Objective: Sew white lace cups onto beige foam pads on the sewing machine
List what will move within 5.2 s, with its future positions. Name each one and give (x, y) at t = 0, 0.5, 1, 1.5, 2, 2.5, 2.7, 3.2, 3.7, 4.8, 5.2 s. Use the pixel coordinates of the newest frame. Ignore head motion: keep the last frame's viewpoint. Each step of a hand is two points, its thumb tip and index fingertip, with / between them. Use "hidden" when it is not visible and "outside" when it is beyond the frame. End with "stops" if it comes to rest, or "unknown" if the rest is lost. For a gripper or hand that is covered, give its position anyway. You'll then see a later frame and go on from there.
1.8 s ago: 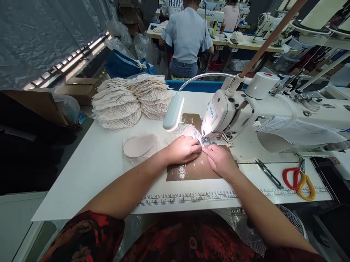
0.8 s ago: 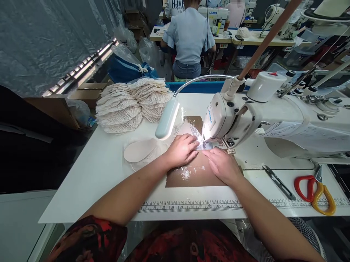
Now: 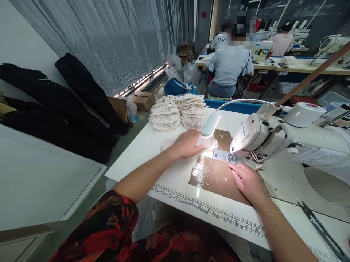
beige foam pad with white lace cup: (168, 144) (196, 189) (205, 170) (207, 203) (220, 181) (221, 184) (218, 181) (213, 172) stops
left hand: (204, 145)/(201, 135) (196, 175)/(196, 169) (203, 158)/(209, 151) (218, 184)/(223, 181) (221, 158)/(221, 159) (227, 174)/(230, 167) (225, 173)/(229, 163) (223, 164)/(229, 162) (225, 174)/(226, 168) (225, 167)/(231, 168) (224, 167)/(229, 167)
right hand: (235, 171)/(227, 165) (235, 170)/(228, 165) (232, 175)/(231, 181) (238, 170)/(237, 179) (232, 177)/(234, 183) (231, 173)/(230, 169) (231, 172)/(229, 166) (234, 169)/(230, 167) (240, 169)/(231, 166) (234, 174)/(227, 173) (237, 172)/(229, 167)

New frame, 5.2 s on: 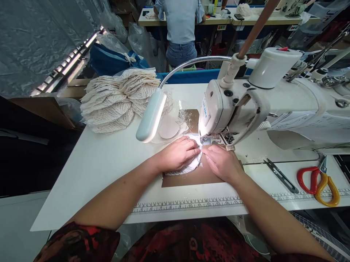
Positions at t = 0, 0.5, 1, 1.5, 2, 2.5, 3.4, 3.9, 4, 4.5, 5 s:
beige foam pad with white lace cup: (187, 160) (188, 160) (189, 160) (188, 159) (189, 156) (187, 150) (187, 143) stops
left hand: (195, 156)/(201, 152) (199, 157)/(203, 152) (197, 154)/(199, 150) (193, 154)/(197, 153) (193, 152)/(202, 147) (194, 151)/(199, 142) (195, 151)/(190, 154) (195, 152)/(191, 155) (194, 152)/(190, 155) (195, 162)/(201, 152) (194, 159)/(199, 148)

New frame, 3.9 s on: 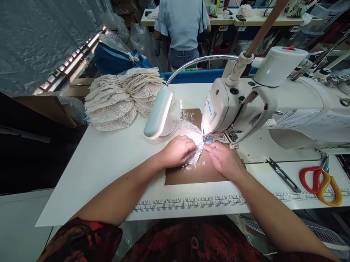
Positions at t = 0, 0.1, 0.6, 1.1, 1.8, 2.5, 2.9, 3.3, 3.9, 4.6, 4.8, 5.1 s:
beige foam pad with white lace cup: (189, 141) (189, 141) (189, 140) (189, 140) (189, 140) (189, 140) (188, 138) (188, 136) (185, 131) (191, 151) (190, 151) (190, 148)
left hand: (197, 151)/(193, 154) (197, 150)/(193, 153) (198, 160)/(203, 151) (197, 157)/(202, 147) (193, 158)/(203, 154) (193, 159)/(203, 159) (199, 154)/(203, 147) (199, 152)/(203, 145) (196, 145)/(202, 141) (201, 158)/(202, 153) (202, 160)/(205, 151) (202, 159)/(205, 147)
right hand: (212, 153)/(202, 147) (213, 152)/(202, 148) (215, 156)/(204, 151) (215, 154)/(204, 146) (214, 161)/(203, 161) (212, 159)/(203, 157) (212, 160)/(205, 161) (214, 157)/(204, 155) (215, 153)/(203, 147) (213, 157)/(208, 156) (209, 165)/(208, 165) (209, 163)/(208, 163)

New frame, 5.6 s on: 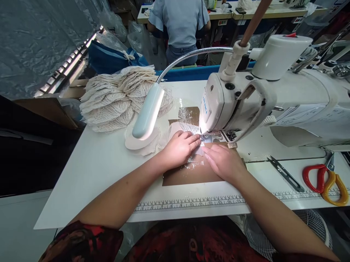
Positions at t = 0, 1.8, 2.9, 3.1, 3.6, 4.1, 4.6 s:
beige foam pad with white lace cup: (184, 138) (190, 179) (187, 185) stops
black thread snips: (286, 175) (273, 159) (213, 166) (217, 162) (205, 168) (204, 166) (203, 164)
left hand: (193, 148)/(201, 141) (194, 169)/(193, 162) (194, 165)/(193, 167) (194, 162)/(193, 165) (195, 162)/(196, 165) stops
right hand: (208, 154)/(202, 150) (281, 165)/(271, 159) (203, 168)/(205, 172) (207, 165)/(204, 164) (203, 168)/(199, 155) stops

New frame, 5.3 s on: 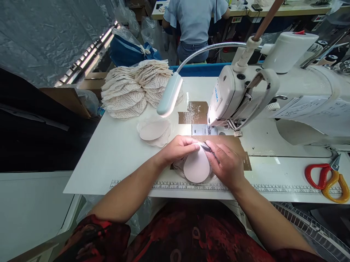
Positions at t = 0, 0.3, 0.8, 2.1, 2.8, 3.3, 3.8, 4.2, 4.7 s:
black thread snips: (208, 149) (208, 149) (198, 164) (207, 150) (216, 154) (218, 151) (214, 153) stops
left hand: (202, 146)/(204, 151) (201, 147)/(204, 151) (204, 147)/(201, 155) (203, 148)/(203, 155) (204, 152)/(205, 153) (206, 153)/(204, 153) (204, 148)/(205, 151) stops
right hand: (208, 151)/(206, 142) (208, 152)/(206, 142) (202, 162)/(195, 155) (208, 152)/(206, 143) (209, 154)/(209, 138) (211, 152)/(208, 141) stops

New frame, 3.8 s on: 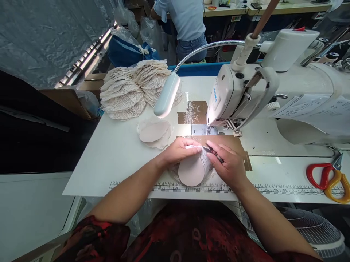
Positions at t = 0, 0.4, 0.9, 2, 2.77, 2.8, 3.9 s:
black thread snips: (214, 154) (213, 153) (212, 152) (218, 168) (213, 156) (214, 154) (204, 154)
left hand: (203, 149)/(204, 151) (202, 148)/(205, 148) (202, 149)/(205, 150) (206, 154)/(202, 157) (200, 144)/(194, 150) (200, 144)/(194, 149) (197, 140)/(197, 144)
right hand: (210, 153)/(207, 142) (210, 153)/(206, 143) (210, 152)/(206, 142) (211, 165)/(208, 168) (208, 159)/(203, 151) (209, 158)/(205, 150) (199, 157)/(197, 151)

